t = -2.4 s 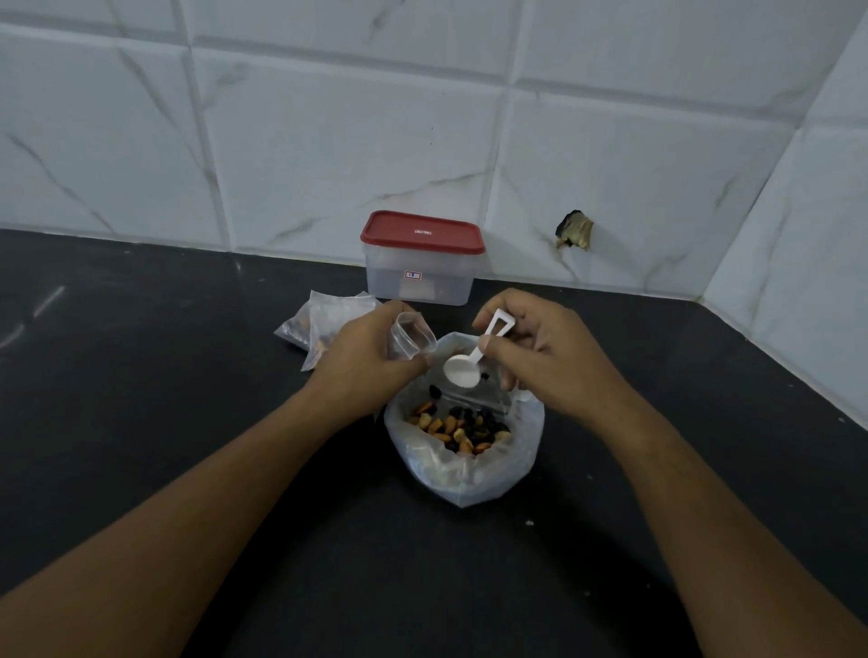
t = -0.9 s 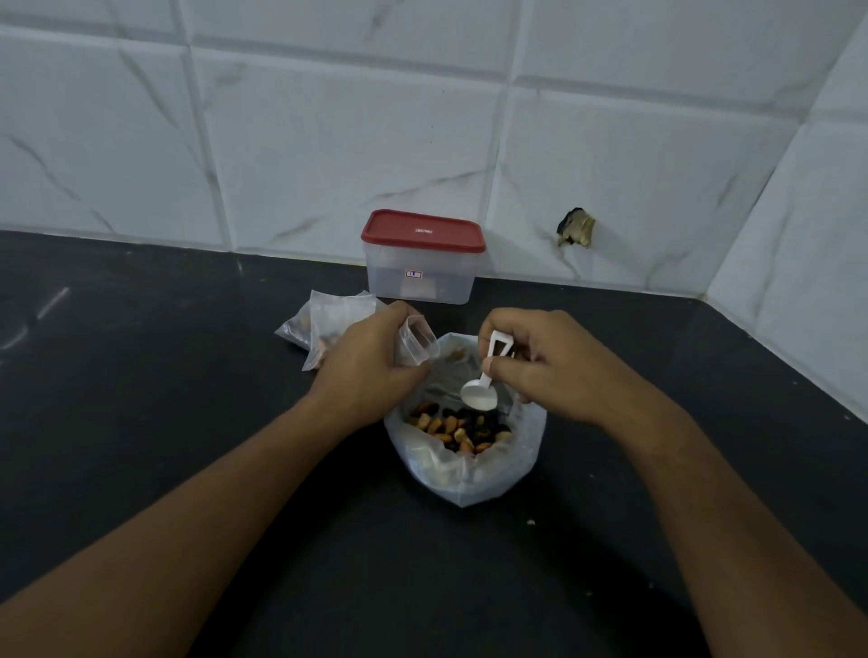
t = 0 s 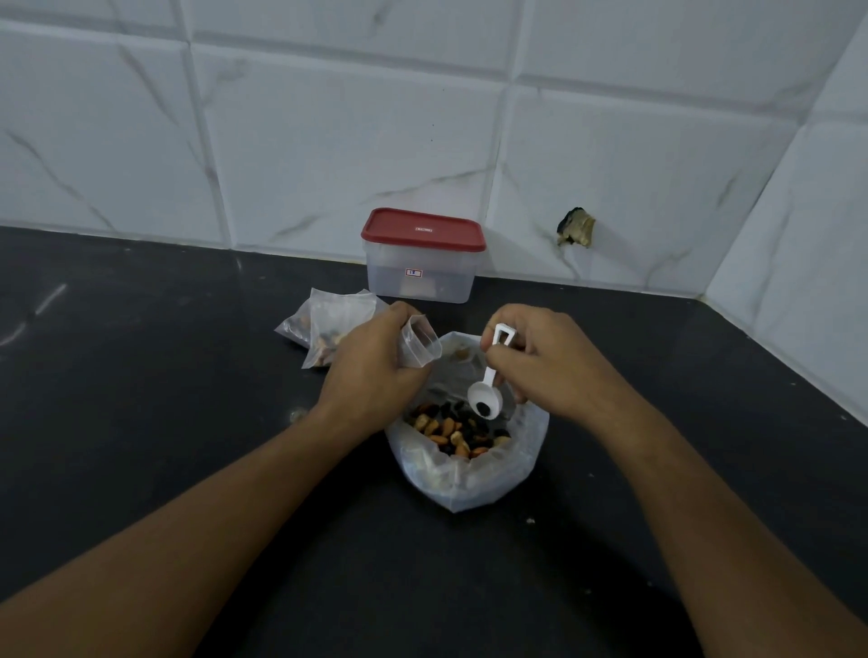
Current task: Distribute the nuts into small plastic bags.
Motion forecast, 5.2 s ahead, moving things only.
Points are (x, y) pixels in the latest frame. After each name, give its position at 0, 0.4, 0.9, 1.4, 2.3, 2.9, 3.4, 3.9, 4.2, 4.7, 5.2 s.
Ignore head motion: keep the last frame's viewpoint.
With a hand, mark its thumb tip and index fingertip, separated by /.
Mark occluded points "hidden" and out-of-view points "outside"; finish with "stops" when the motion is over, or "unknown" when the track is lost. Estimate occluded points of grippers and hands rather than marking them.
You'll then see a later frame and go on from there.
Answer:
white plastic measuring spoon: (487, 389) (462, 397) (481, 359) (439, 324) (483, 308) (478, 414) (437, 397) (461, 366) (477, 320) (421, 342) (471, 321)
small clear zip bag: (419, 343) (418, 342) (416, 339) (409, 335) (406, 331) (416, 343) (396, 327) (402, 329) stops
left hand: (435, 351)/(430, 334) (435, 349)/(428, 332) (436, 351)/(429, 333) (448, 349)/(433, 320) (434, 342)/(423, 325) (429, 350)/(428, 337) (419, 332)/(412, 323) (427, 334)/(418, 325) (440, 341)/(425, 330) (443, 347)/(428, 332) (438, 343)/(421, 329)
right hand: (492, 351)/(483, 351) (478, 356)/(464, 360) (507, 330)/(495, 336) (473, 321)/(467, 315) (523, 291)/(514, 281) (478, 364)/(465, 362) (456, 362)/(452, 360) (486, 343)/(477, 339) (511, 306)/(503, 300) (453, 342)/(440, 339) (507, 305)/(497, 305)

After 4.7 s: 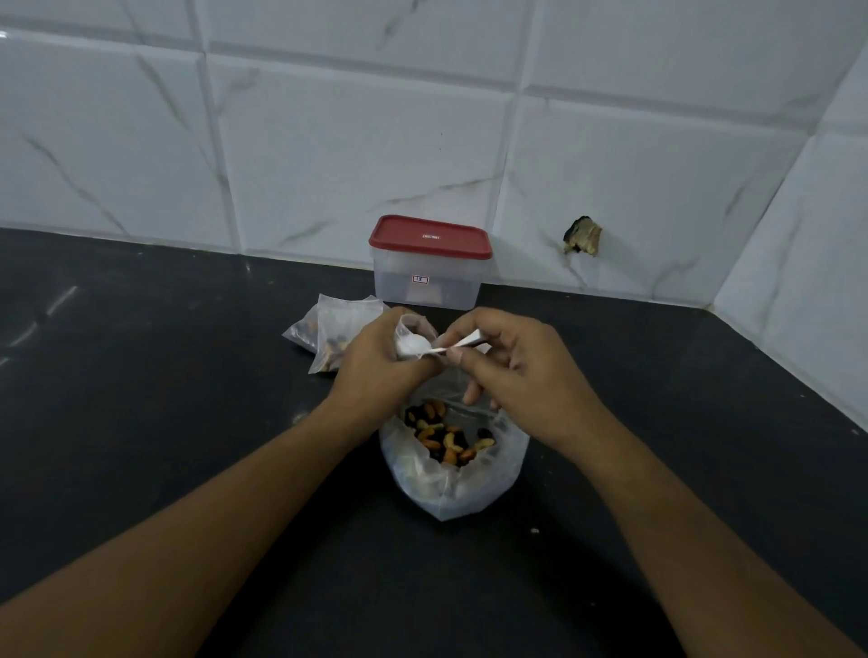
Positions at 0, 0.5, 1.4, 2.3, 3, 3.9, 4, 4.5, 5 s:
white plastic measuring spoon: (427, 349) (477, 328) (437, 399) (475, 349) (423, 348) (477, 392) (485, 396) (480, 399) (493, 397)
small clear zip bag: (411, 336) (412, 339) (402, 334) (408, 333) (413, 338) (412, 335) (411, 341) (416, 354) (417, 352)
left hand: (449, 354)/(434, 339) (443, 349)/(427, 335) (422, 341)/(416, 327) (443, 342)/(426, 333) (457, 358)/(438, 340) (434, 299)/(432, 329) (402, 273)/(433, 326) (411, 319)/(418, 337) (412, 303)/(409, 318)
right hand: (459, 349)/(446, 346) (513, 313)/(503, 313) (459, 378)/(453, 377) (508, 334)/(500, 329) (458, 355)/(437, 346) (487, 365)/(498, 371) (494, 355)/(507, 366) (486, 381)/(501, 375) (483, 316)/(493, 326)

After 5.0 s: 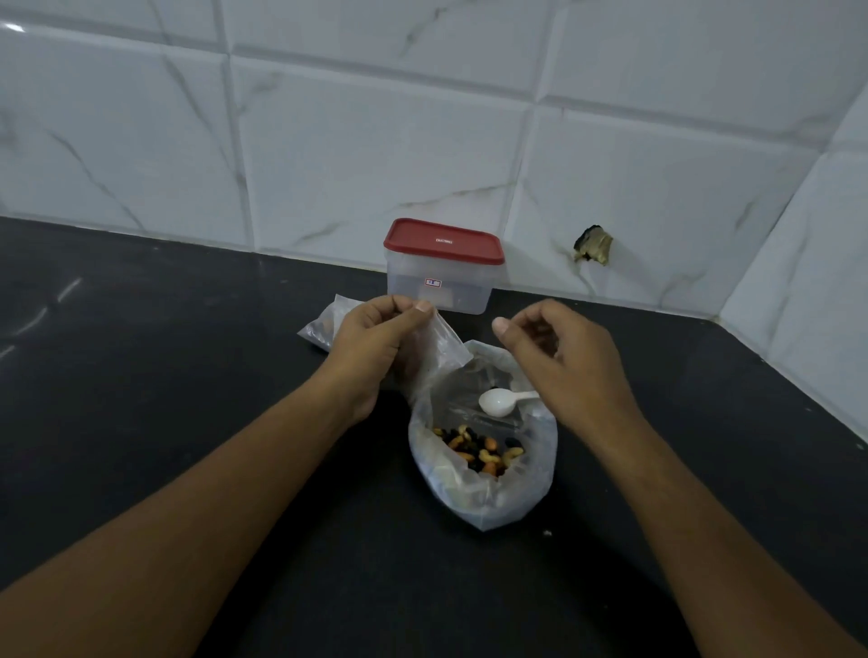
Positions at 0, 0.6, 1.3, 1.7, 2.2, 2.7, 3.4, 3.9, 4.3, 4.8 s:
small clear zip bag: (434, 354) (369, 303) (371, 337) (432, 331) (458, 330) (464, 353) (473, 349) (474, 368) (451, 342) (351, 318)
left hand: (430, 307)/(427, 321) (327, 237)/(335, 251) (360, 239)/(383, 263) (425, 301)/(431, 304) (429, 298)/(430, 299) (454, 316)/(457, 314) (450, 310)/(441, 323) (455, 320)/(457, 327) (431, 292)/(429, 309) (322, 268)/(330, 287)
right hand: (501, 321)/(510, 331) (425, 281)/(419, 278) (424, 320)/(420, 316) (470, 307)/(474, 304) (488, 318)/(495, 320) (484, 318)/(480, 324) (480, 320)/(491, 329) (472, 330)/(473, 329) (484, 321)/(486, 323) (476, 334)/(476, 341)

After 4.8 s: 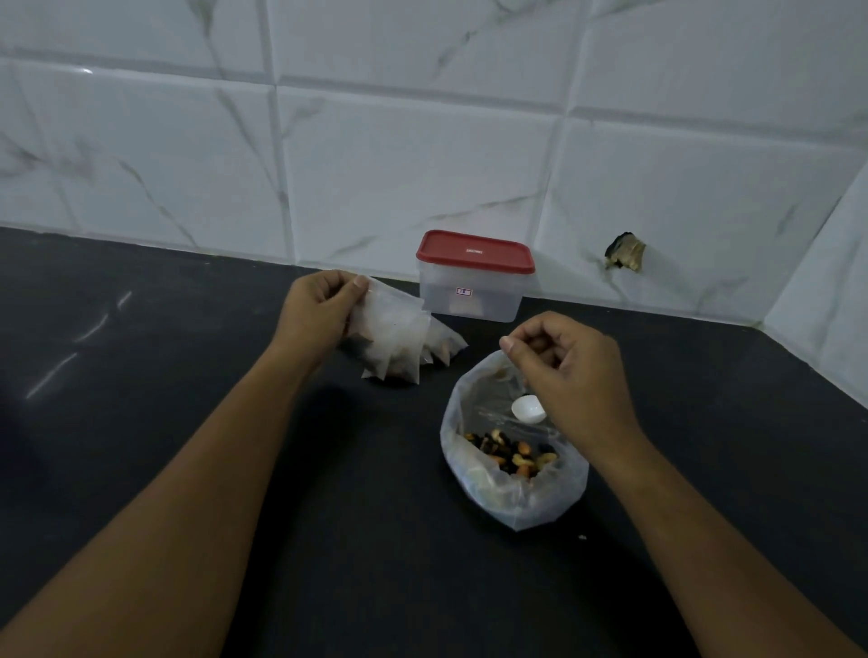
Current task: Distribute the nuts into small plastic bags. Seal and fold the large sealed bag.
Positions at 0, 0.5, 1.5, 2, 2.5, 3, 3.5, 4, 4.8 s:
white plastic measuring spoon: (532, 408) (532, 408) (552, 353) (549, 314) (537, 303) (547, 305) stops
large zip bag of mixed nuts: (513, 448) (513, 448) (513, 448) (513, 448) (513, 448) (513, 448) (513, 448) (496, 441) (514, 398)
left hand: (360, 279)/(368, 297) (408, 285)/(408, 271) (486, 353)/(488, 350) (491, 350)/(495, 352) (492, 352)/(498, 357) (493, 346)/(499, 356) (498, 351)/(477, 347) (451, 420)/(461, 385) (480, 357)/(481, 362)
right hand: (509, 341)/(508, 348) (560, 364)/(558, 350) (584, 357)/(578, 361) (558, 322)/(562, 324) (549, 306)/(558, 311) (560, 295)/(570, 311) (586, 393)/(607, 425) (531, 430)/(528, 420) (544, 388)/(525, 391)

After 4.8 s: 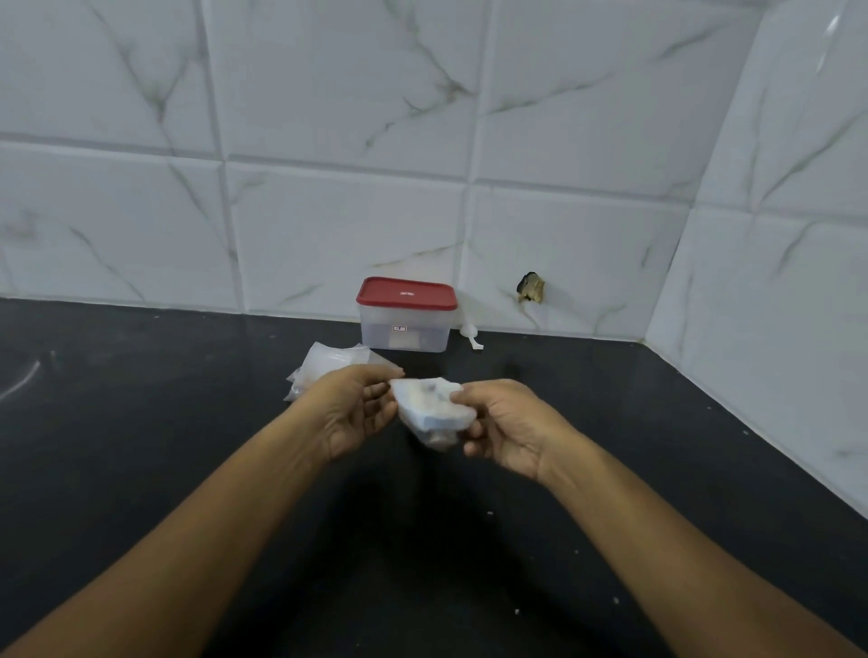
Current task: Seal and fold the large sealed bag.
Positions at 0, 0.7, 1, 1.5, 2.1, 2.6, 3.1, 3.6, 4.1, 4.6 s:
large zip bag of mixed nuts: (433, 410) (427, 455) (428, 449) (433, 430) (431, 410) (432, 407) (444, 415) (439, 430) (437, 402) (439, 396)
left hand: (403, 379)/(406, 383) (391, 405)/(400, 416) (410, 387)/(416, 401) (391, 374)/(383, 374) (394, 410)/(401, 408) (393, 387)/(393, 391) (407, 370)/(413, 382) (388, 398)/(400, 383) (386, 378)/(400, 395) (373, 404)/(387, 378)
right hand: (453, 399)/(440, 403) (467, 397)/(451, 420) (458, 392)/(442, 405) (483, 378)/(493, 376) (470, 418)/(459, 409) (490, 384)/(482, 402) (484, 371)/(467, 379) (491, 398)/(486, 384) (494, 397)/(477, 398) (501, 413)/(497, 382)

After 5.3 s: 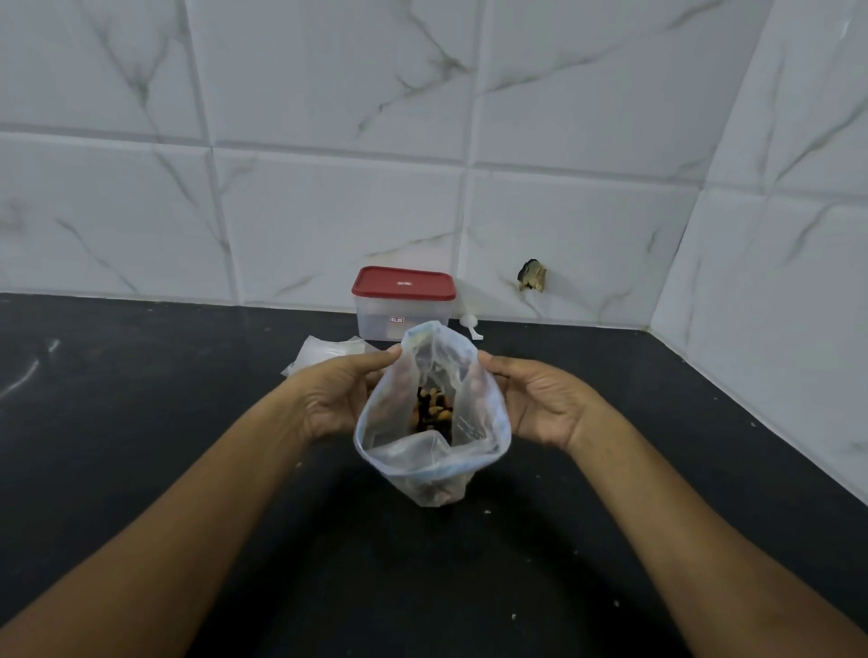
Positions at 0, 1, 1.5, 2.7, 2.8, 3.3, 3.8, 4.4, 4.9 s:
large zip bag of mixed nuts: (433, 414) (440, 383) (439, 391) (445, 398) (449, 397) (441, 386) (435, 390) (437, 418) (435, 391)
left hand: (409, 360)/(418, 373) (396, 376)/(409, 361) (378, 379)/(397, 355) (382, 343)/(389, 384) (391, 351)/(401, 378) (392, 378)/(391, 357) (392, 340)/(408, 338) (408, 366)/(414, 353) (382, 316)/(377, 368)
right hand: (473, 365)/(458, 370) (484, 384)/(476, 373) (500, 405)/(497, 389) (499, 343)/(514, 390) (503, 344)/(504, 388) (505, 380)/(504, 363) (504, 334)/(489, 346) (475, 390)/(460, 378) (507, 336)/(514, 370)

